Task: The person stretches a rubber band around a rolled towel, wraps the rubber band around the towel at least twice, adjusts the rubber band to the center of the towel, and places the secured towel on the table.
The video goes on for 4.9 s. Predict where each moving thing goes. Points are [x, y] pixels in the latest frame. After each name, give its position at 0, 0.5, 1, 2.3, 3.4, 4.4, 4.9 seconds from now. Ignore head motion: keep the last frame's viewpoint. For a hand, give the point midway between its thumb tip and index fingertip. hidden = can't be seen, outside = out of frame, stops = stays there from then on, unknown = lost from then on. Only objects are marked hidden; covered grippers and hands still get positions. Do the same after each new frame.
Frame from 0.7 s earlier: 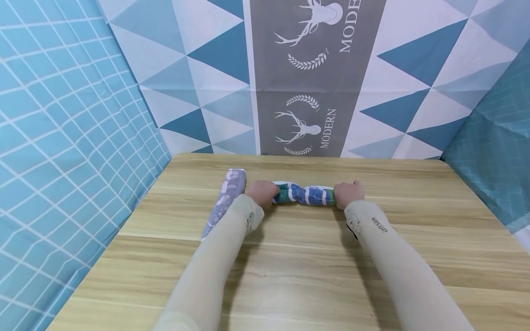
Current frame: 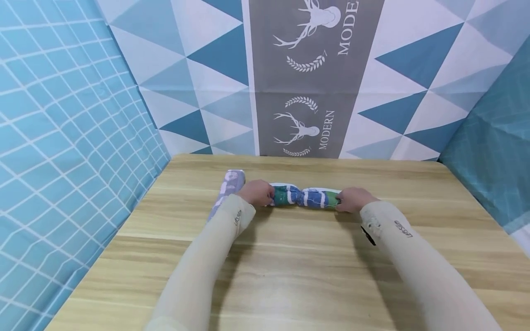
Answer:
purple patterned rolled towel: [224, 197] [224, 197] [224, 197] [223, 213] [229, 212] [231, 210] [238, 206]
left hand: [268, 203] [236, 181] [204, 190] [221, 199] [231, 199] [234, 197] [242, 184]
right hand: [336, 207] [342, 207] [364, 225] [394, 240] [399, 238] unknown

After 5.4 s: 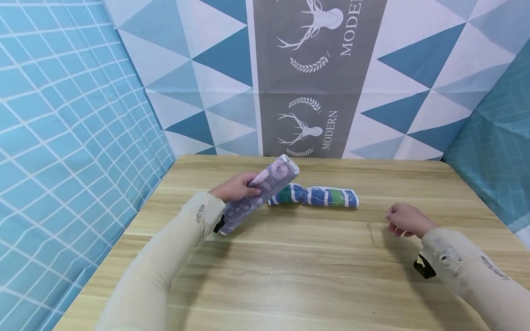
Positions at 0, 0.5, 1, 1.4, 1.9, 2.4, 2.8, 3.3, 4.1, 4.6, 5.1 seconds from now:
purple patterned rolled towel: [256, 197] [264, 192] [281, 195] [290, 202] [292, 203] [292, 202] [295, 203] [296, 199] [303, 195] [297, 192] [300, 191]
thin tan rubber band: [378, 234] [371, 214] [362, 200] [352, 190] [351, 188] [344, 186] [341, 183] [332, 177] [324, 178] [322, 170] [321, 170]
left hand: [257, 190] [267, 183] [281, 189] [292, 199] [295, 199] [297, 193] [303, 193] [302, 188] [306, 189] [300, 178] [304, 181]
right hand: [387, 220] [372, 208] [370, 190] [367, 181] [350, 170] [343, 169] [338, 169] [334, 171] [324, 172] stops

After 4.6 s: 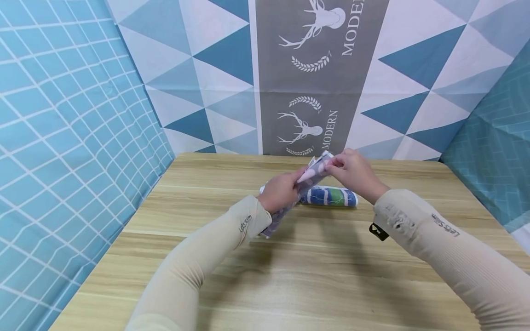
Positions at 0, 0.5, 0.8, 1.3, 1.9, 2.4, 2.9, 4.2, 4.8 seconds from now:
purple patterned rolled towel: [298, 190] [301, 190] [306, 191] [297, 185] [300, 187] [303, 188] [309, 192] [303, 189] [300, 176]
thin tan rubber band: [323, 169] [322, 169] [321, 174] [329, 155] [320, 161] [336, 153] [345, 158] [318, 176] [314, 173]
left hand: [301, 177] [305, 180] [309, 185] [297, 167] [302, 171] [304, 176] [311, 179] [303, 183] [294, 174]
right hand: [325, 170] [322, 170] [318, 173] [326, 166] [319, 161] [340, 150] [345, 159] [313, 177] [312, 186]

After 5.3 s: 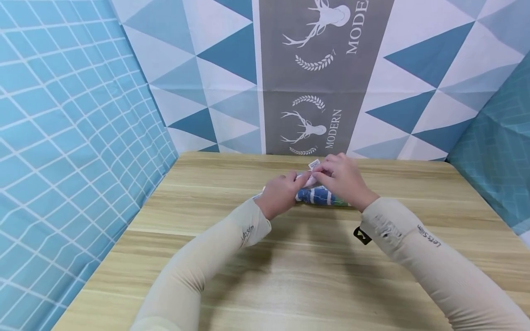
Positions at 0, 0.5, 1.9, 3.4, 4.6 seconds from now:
purple patterned rolled towel: [306, 182] [313, 187] [289, 186] [266, 186] [279, 191]
thin tan rubber band: [313, 176] [320, 180] [312, 168] [298, 177] [311, 176]
left hand: [300, 179] [305, 186] [290, 169] [265, 164] [279, 169]
right hand: [310, 175] [319, 176] [319, 179] [324, 195] [329, 183]

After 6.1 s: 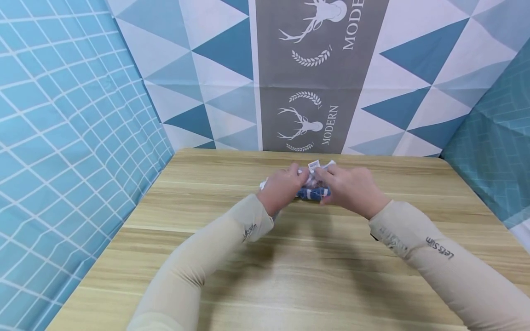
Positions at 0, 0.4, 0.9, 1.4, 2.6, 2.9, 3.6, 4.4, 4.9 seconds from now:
purple patterned rolled towel: [309, 180] [318, 187] [318, 184] [320, 188] [306, 199] [305, 200] [310, 200] [291, 192] [277, 189]
thin tan rubber band: [316, 182] [324, 186] [327, 185] [329, 184] [319, 166] [323, 164] [319, 165] [303, 173] [293, 179]
left hand: [297, 176] [306, 181] [311, 185] [308, 185] [305, 170] [307, 170] [308, 171] [287, 158] [273, 155]
right hand: [315, 189] [320, 191] [320, 195] [336, 185] [328, 175] [330, 173] [320, 176] [312, 191] [303, 197]

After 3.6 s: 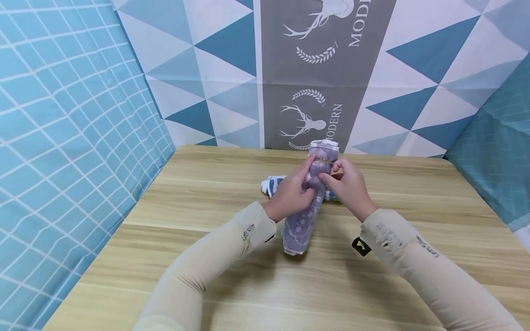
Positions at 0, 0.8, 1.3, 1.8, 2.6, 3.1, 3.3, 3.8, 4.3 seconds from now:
purple patterned rolled towel: [313, 200] [294, 191] [280, 188] [289, 194] stops
thin tan rubber band: [323, 165] [307, 172] [297, 179] [318, 177] [307, 176] [307, 177] [309, 177] [316, 176] [319, 175]
left hand: [311, 171] [290, 157] [276, 153] [292, 162] [289, 158] [287, 156] [288, 157] [289, 158] [293, 164]
right hand: [324, 176] [317, 190] [306, 196] [341, 187] [320, 203] [317, 202] [320, 200] [340, 182] [334, 181]

